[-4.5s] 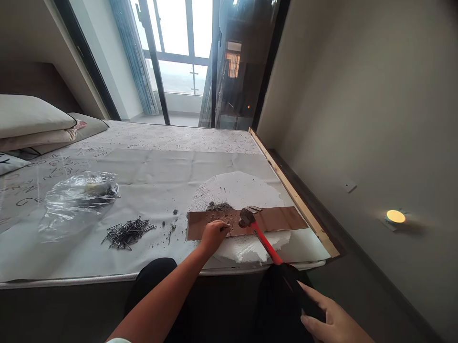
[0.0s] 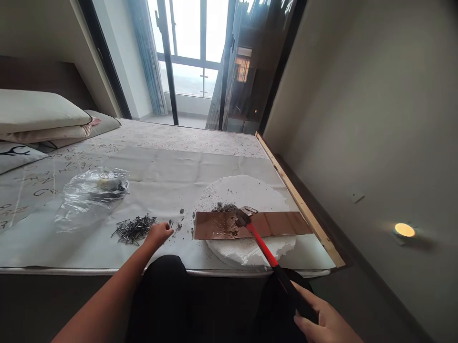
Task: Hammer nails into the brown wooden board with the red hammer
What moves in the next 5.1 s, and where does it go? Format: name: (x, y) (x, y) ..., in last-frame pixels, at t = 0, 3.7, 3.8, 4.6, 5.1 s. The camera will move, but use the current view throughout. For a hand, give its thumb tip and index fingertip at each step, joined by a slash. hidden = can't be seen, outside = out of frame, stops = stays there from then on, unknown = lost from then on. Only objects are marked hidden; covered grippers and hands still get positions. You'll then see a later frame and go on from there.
red claw hammer with black grip: (274, 264) (285, 257) (283, 259) (273, 216) (270, 202)
small metal nail: (171, 226) (239, 230) (239, 231) hidden hidden
left hand: (172, 230)/(171, 233) (241, 232)/(242, 236) (240, 232)/(243, 233) (202, 210)/(208, 206) (203, 218)/(195, 210)
right hand: (295, 309)/(276, 281) (302, 307)/(285, 276) (301, 309)/(284, 276) unknown

